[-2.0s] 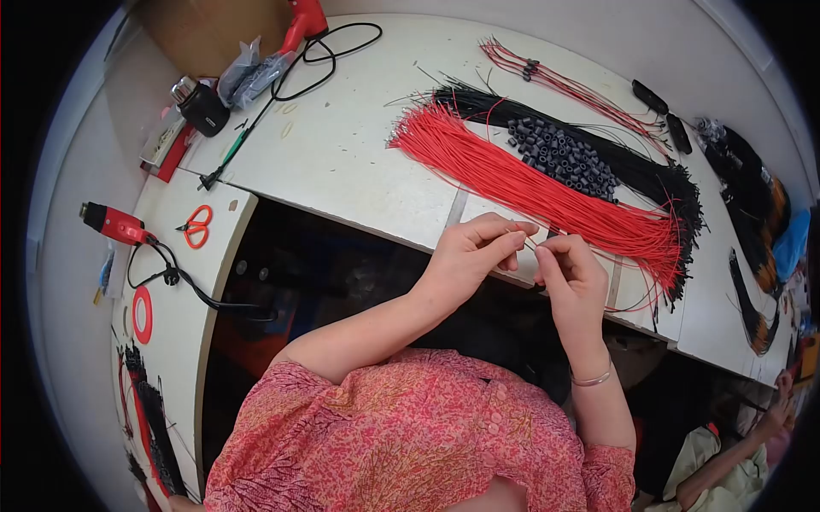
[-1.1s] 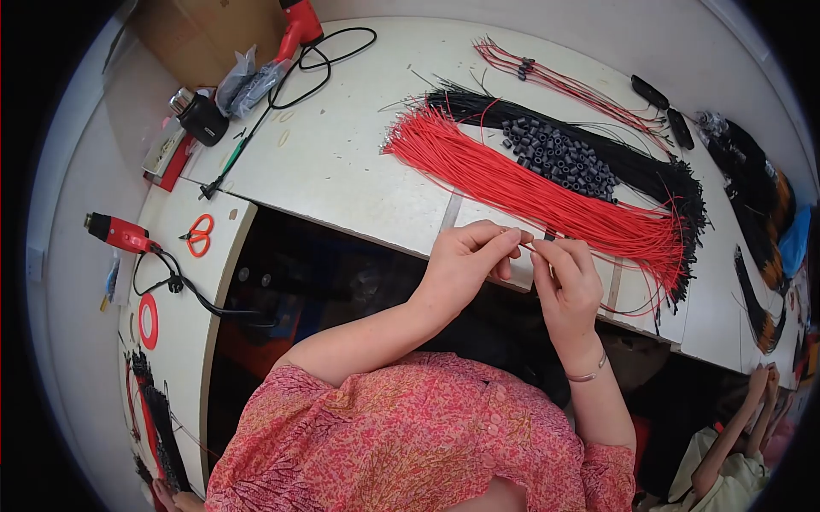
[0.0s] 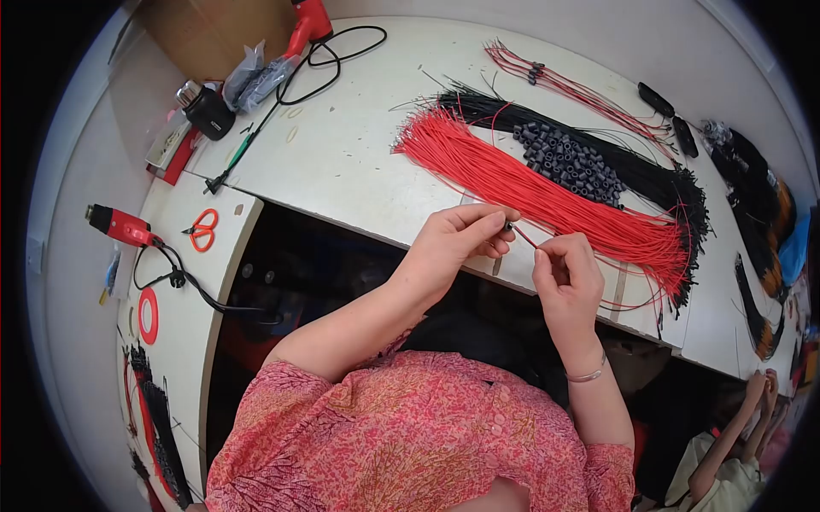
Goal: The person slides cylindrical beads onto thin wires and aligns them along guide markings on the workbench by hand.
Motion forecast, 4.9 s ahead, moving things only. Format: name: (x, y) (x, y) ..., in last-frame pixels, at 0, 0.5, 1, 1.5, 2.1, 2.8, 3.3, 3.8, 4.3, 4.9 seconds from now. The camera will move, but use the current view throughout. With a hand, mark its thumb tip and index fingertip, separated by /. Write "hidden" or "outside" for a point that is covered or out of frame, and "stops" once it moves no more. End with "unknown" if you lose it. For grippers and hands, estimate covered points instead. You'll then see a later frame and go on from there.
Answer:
red and black wire pair: (561, 269) (560, 274) (546, 270) (527, 246) (529, 244) (556, 254) (556, 255) (589, 229) (583, 186) (493, 187)
dark gray cylindrical bead: (507, 227) (511, 230) (497, 237) (474, 222) (475, 222) (574, 262) (573, 262) (590, 225) (584, 181) (475, 102)
left hand: (500, 217)/(514, 216) (504, 222)/(516, 223) (466, 283)/(466, 250) (465, 279)/(470, 237) (461, 275)/(467, 231) (465, 275)/(471, 232) (468, 280)/(474, 235) (575, 242)/(579, 221) (589, 189)/(603, 195) (456, 101)/(491, 101)
right hand: (539, 259)/(542, 256) (544, 262)/(541, 259) (511, 254)/(517, 250) (489, 232)/(492, 230) (489, 229)/(490, 217) (582, 272)/(580, 261) (581, 271)/(580, 259) (600, 239)/(600, 225) (587, 199)/(593, 168) (583, 341)/(580, 310)

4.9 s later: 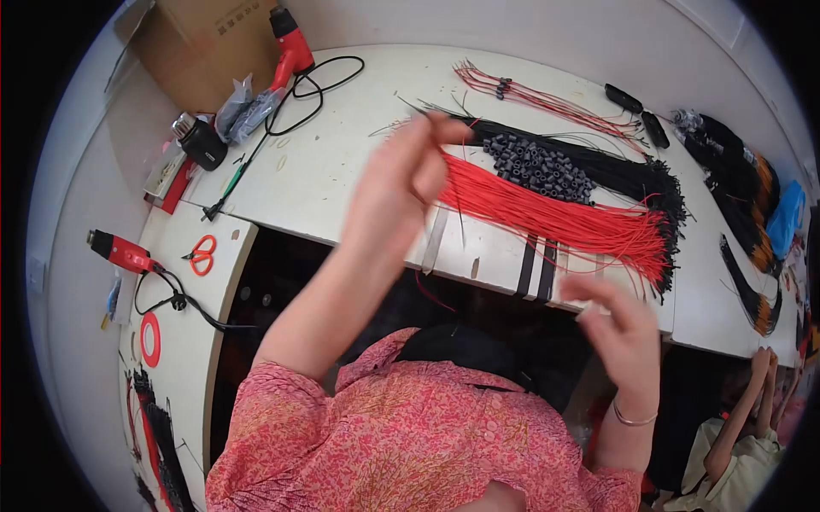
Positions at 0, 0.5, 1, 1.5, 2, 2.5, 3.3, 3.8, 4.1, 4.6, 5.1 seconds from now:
red and black wire pair: (455, 192) (502, 248) (503, 277) (506, 279) (509, 286) (510, 284) (517, 284) (524, 306) (558, 263) (529, 251) (506, 286)
dark gray cylindrical bead: (433, 120) (480, 195) (508, 241) (514, 258) (518, 261) (516, 250) (522, 282) (529, 285) (534, 286) (537, 270) (517, 155)
left hand: (416, 122)/(447, 118) (487, 207)/(498, 202) (499, 253)/(509, 243) (499, 268)/(512, 254) (501, 268)/(511, 253) (501, 259)/(515, 245) (509, 278)/(523, 263) (515, 334)/(531, 325) (522, 287)/(531, 285) (530, 244)/(548, 246) (487, 221)/(473, 246)
right hand: (559, 327)/(552, 298) (523, 304)/(518, 283) (520, 275)/(506, 272) (520, 274)/(507, 288) (524, 270)/(512, 282) (532, 262)/(522, 269) (527, 281)/(523, 279) (533, 281)/(532, 277) (590, 224)/(587, 217) (550, 250)/(532, 255) (517, 301)/(504, 304)

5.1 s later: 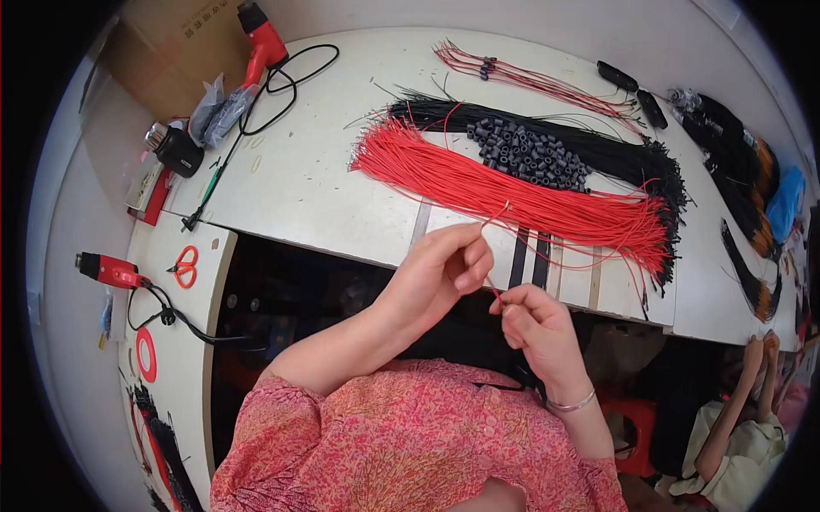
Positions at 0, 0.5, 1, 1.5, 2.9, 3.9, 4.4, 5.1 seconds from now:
red and black wire pair: (495, 291) (532, 77) (540, 87) (540, 87) (540, 87) hidden hidden hidden
dark gray cylindrical bead: (505, 144) (484, 74) (491, 82) stops
red and black wire pair: hidden hidden hidden hidden (557, 237) (541, 270) (537, 269) (530, 266)
left hand: (470, 221)/(456, 250) (458, 46)/(444, 66) (473, 135)/(467, 151) (467, 234)/(463, 238) (476, 175)/(496, 179) (478, 235)/(493, 230) (475, 230)/(490, 219) (472, 234)/(486, 223)
right hand: (507, 306)/(494, 308) (607, 99)/(614, 99) (552, 126)/(555, 122) (578, 195)/(580, 185) (627, 280)/(633, 280) (498, 244)/(492, 248) (507, 253)/(508, 253) (505, 258)/(506, 256)

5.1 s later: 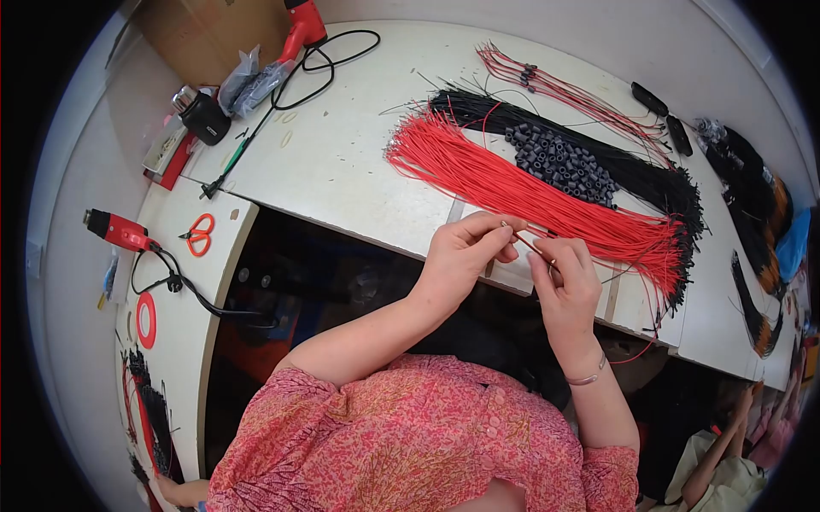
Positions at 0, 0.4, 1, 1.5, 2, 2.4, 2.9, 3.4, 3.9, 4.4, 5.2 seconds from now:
red and black wire pair: (559, 271) (578, 268) (579, 271) (563, 283) (556, 274) (525, 255) (519, 251) (520, 254) (545, 255) (546, 257) (576, 244)
dark gray cylindrical bead: hidden hidden hidden (506, 235) (512, 243) (467, 230) (467, 229) (468, 230) (561, 261) (565, 264) (585, 241)
left hand: (507, 234)/(521, 225) (504, 160)/(509, 151) (506, 185)/(511, 181) (498, 226)/(509, 225) (483, 265)/(486, 248) (452, 287)/(455, 252) (455, 284)/(460, 244) (456, 284)/(456, 235) (455, 278)/(459, 234) (454, 278)/(459, 235) (563, 248)/(570, 231)
right hand: (535, 261)/(537, 259) (549, 254)/(552, 252) (548, 258)/(550, 261) (533, 271)/(536, 272) (523, 257)/(524, 257) (481, 237)/(486, 242) (481, 237)/(487, 239) (480, 234)/(487, 232) (570, 270)/(569, 261) (571, 273)/(571, 262) (596, 248)/(588, 238)

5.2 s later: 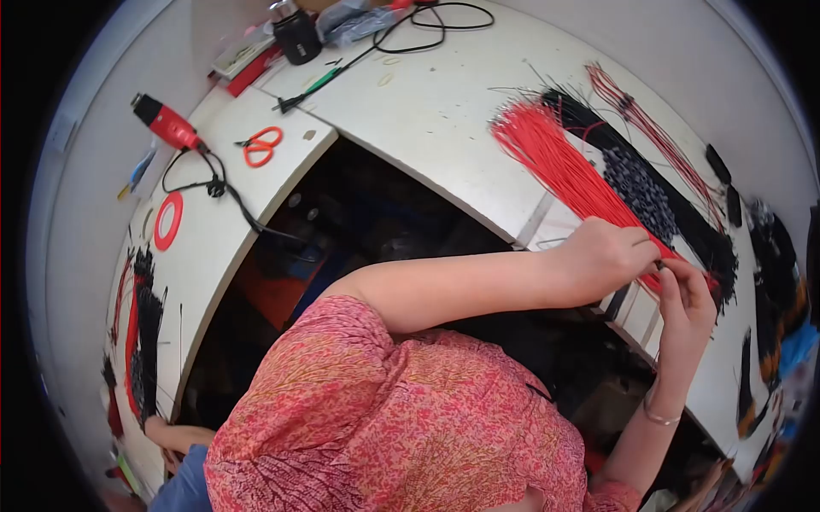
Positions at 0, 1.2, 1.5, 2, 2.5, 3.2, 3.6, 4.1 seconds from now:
red and black wire pair: (651, 265) (599, 194) (614, 235) (605, 270) (595, 287) (591, 288) stops
dark gray cylindrical bead: (659, 265) (595, 135) (626, 197) (604, 229) (604, 250) (601, 262) stops
left hand: (640, 266)/(651, 252) (591, 133)/(602, 142) (617, 199)/(621, 200) (599, 237)/(602, 230) (593, 260)/(601, 250) (588, 268)/(596, 259) stops
right hand: (665, 274)/(661, 264) (647, 346)/(652, 321) (603, 271)/(602, 243) (605, 322)/(601, 299) (610, 283)/(595, 282) (612, 277)/(596, 280) (608, 280)/(599, 290) (607, 272)/(597, 282)

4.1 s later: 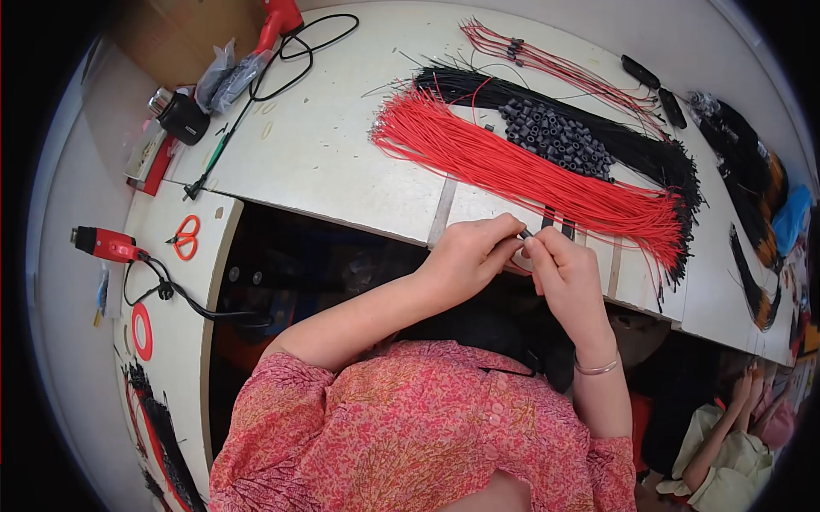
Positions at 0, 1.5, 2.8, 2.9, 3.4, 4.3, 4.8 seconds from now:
red and black wire pair: (518, 266) (545, 298) (580, 254) (588, 236) (553, 220) (592, 109) (554, 52)
dark gray cylindrical bead: (525, 234) (569, 272) (563, 284) (571, 262) (560, 182) (523, 58) (514, 42)
left hand: (511, 246)/(517, 234) (530, 276)/(555, 266) (561, 301)/(572, 292) (571, 288)/(579, 290) (558, 229)/(576, 217) (477, 25)/(489, 50) (488, 13)/(474, 30)
right hand: (533, 243)/(525, 257) (573, 247)/(567, 235) (597, 212)/(592, 205) (615, 194)/(608, 184) (572, 233)/(551, 231) (670, 191)/(669, 187) (610, 72)/(610, 73)

